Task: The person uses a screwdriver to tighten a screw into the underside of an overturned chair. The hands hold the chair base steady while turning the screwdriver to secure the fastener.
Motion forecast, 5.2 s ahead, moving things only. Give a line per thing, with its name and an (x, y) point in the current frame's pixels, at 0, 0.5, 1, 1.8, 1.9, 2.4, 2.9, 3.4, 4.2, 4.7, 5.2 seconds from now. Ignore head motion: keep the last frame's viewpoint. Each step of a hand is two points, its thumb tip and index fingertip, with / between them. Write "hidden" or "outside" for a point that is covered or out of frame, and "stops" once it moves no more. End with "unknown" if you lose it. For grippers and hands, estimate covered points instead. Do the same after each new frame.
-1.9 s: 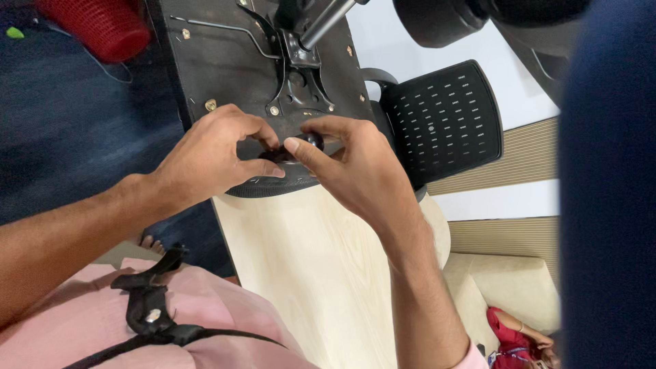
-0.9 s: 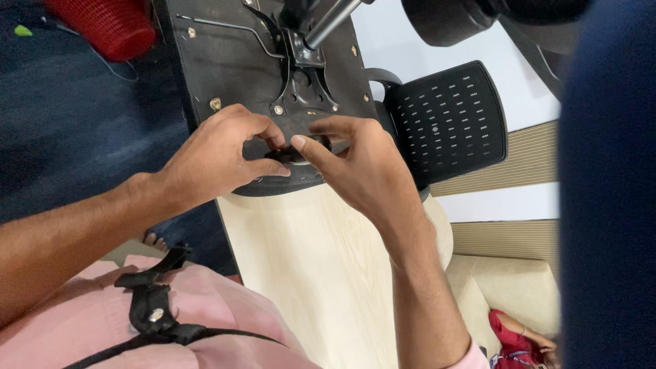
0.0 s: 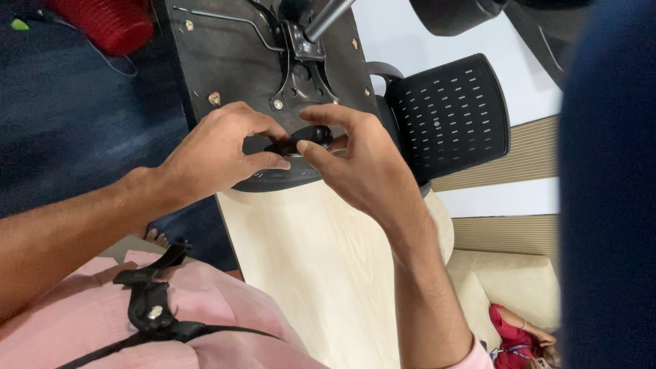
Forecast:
left hand: (286, 169)/(283, 145) (284, 169)/(282, 142) (283, 169)/(282, 144) (282, 170)/(284, 146) (288, 169)/(290, 133) (287, 166)/(286, 140) (286, 167)/(281, 138) (286, 170)/(279, 144) (286, 172)/(283, 145) (287, 172)/(284, 147) (282, 172)/(275, 153)
right hand: (296, 140)/(303, 106) (304, 140)/(309, 124) (305, 146)/(310, 130) (306, 147)/(312, 131) (303, 146)/(303, 126) (293, 144)/(287, 117) (298, 136)/(317, 114) (298, 138)/(311, 124) (297, 143)/(311, 125) (292, 147)/(298, 111) (297, 149)/(301, 124)

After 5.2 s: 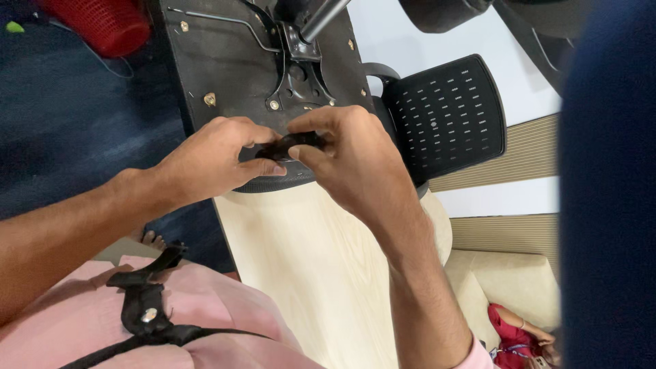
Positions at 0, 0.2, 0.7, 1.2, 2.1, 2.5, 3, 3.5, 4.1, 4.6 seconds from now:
black-handled screwdriver: (285, 146) (280, 145) (285, 144) (270, 154) (283, 140) (280, 142) stops
left hand: (282, 175)/(275, 156) (283, 173)/(277, 146) (276, 158)/(280, 136) (275, 178)/(265, 157) (245, 180)/(245, 165) (246, 172)/(236, 159) (240, 167)/(236, 159) (235, 170)/(235, 161) (235, 169)/(240, 149) (235, 175)/(243, 161)
right hand: (296, 152)/(301, 128) (285, 137)/(299, 107) (298, 157)/(278, 130) (289, 160)/(283, 131) (316, 141)/(317, 109) (310, 143)/(311, 109) (312, 140)/(314, 108) (317, 139)/(319, 106) (318, 137)/(314, 103) (290, 116)/(312, 123)

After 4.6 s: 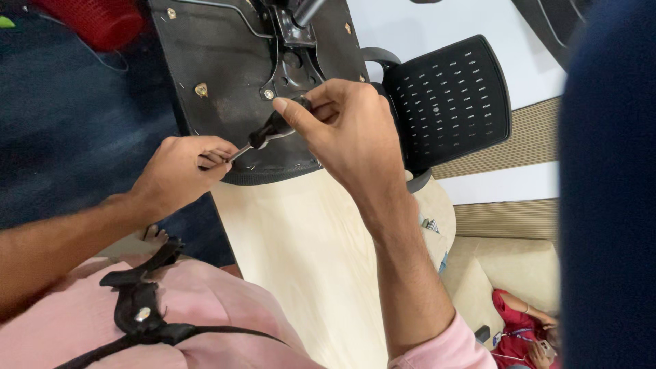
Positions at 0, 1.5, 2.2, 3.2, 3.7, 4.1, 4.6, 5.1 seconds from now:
black-handled screwdriver: (270, 130) (234, 159) (244, 136) (256, 129) (263, 138) stops
left hand: (229, 167)/(236, 152) (220, 156)/(233, 149) (230, 156)/(232, 146) (233, 160)/(231, 152) (232, 161)/(233, 153) (232, 162)/(235, 150) (238, 158)/(238, 149) (239, 164)/(235, 149)
right hand: (279, 103)/(304, 111) (232, 174)/(215, 124) (256, 141)/(244, 117) (266, 118)/(296, 117) (281, 125)/(316, 132) (275, 130)/(297, 114) (276, 122)/(303, 124) (281, 126)/(311, 138)

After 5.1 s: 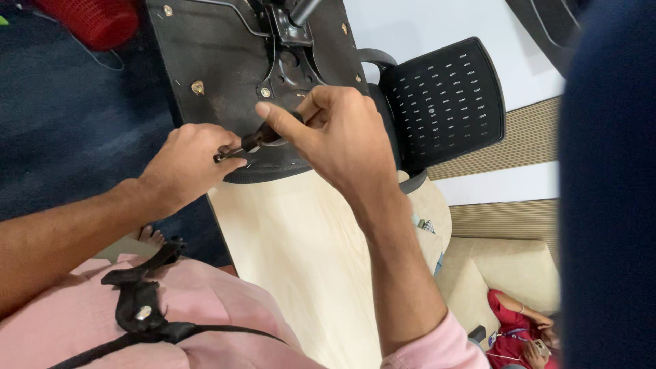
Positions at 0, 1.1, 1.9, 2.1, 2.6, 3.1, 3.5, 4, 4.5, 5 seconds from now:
black-handled screwdriver: (262, 135) (255, 136) (249, 102) (275, 97) (257, 124) (262, 112) (268, 100) (264, 99) (255, 88) (254, 80)
left hand: (238, 164)/(234, 149) (245, 159)/(233, 154) (236, 148)/(240, 147) (234, 160)/(237, 149) (228, 162)/(243, 144) (229, 164)/(244, 145) (232, 189)/(252, 157) (230, 192)/(250, 153) (225, 195)/(248, 146) (225, 194)/(241, 145)
right hand: (280, 126)/(310, 137) (265, 132)/(286, 116) (239, 110)/(251, 79) (275, 87)/(282, 80) (255, 98)/(277, 103) (260, 91)/(281, 95) (266, 82)/(291, 82) (256, 113)/(269, 109) (246, 116)/(248, 119) (249, 106)/(259, 96)

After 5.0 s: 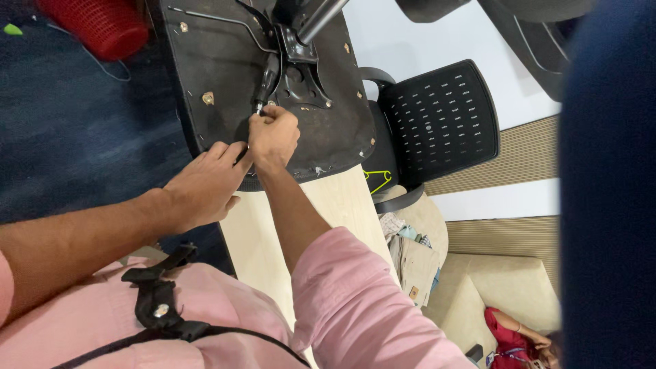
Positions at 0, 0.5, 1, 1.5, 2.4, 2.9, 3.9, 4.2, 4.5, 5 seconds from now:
right hand: (258, 117)/(268, 107) (250, 108)/(253, 106) (248, 106)/(253, 116) (248, 106)/(253, 118) (250, 109)/(253, 116) (247, 109)/(251, 117) (246, 108)/(249, 118) (247, 108)/(249, 119) (247, 109)/(249, 118) (247, 112)/(262, 100)

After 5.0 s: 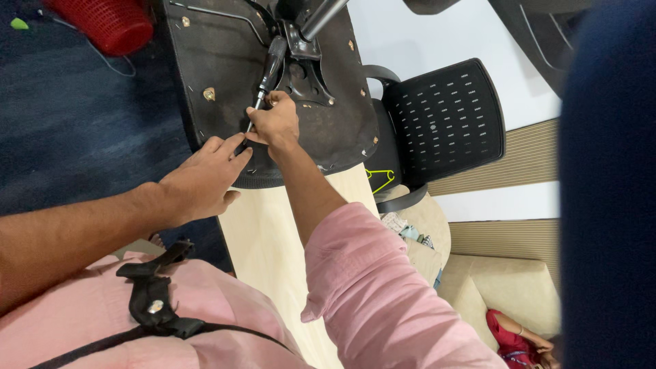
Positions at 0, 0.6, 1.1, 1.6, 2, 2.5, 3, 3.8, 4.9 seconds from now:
black-handled screwdriver: (265, 83) (287, 116) (281, 128) (278, 129) (281, 126) (277, 122) (245, 123) (255, 134) (281, 147)
left hand: (233, 197)/(249, 148) (244, 179)/(251, 157) (236, 167)/(239, 152) (238, 166)/(243, 152) (238, 168)/(239, 161) (235, 168)/(237, 160) (231, 162)/(233, 159) (249, 159)/(242, 158) (282, 165)/(283, 143)
right hand: (250, 111)/(266, 100) (266, 140)/(270, 128) (251, 148)/(263, 123) (251, 150)/(261, 125) (252, 149)/(265, 125) (252, 147)/(262, 130) (233, 153)/(265, 118) (250, 123)/(251, 106) (285, 152)/(280, 126)

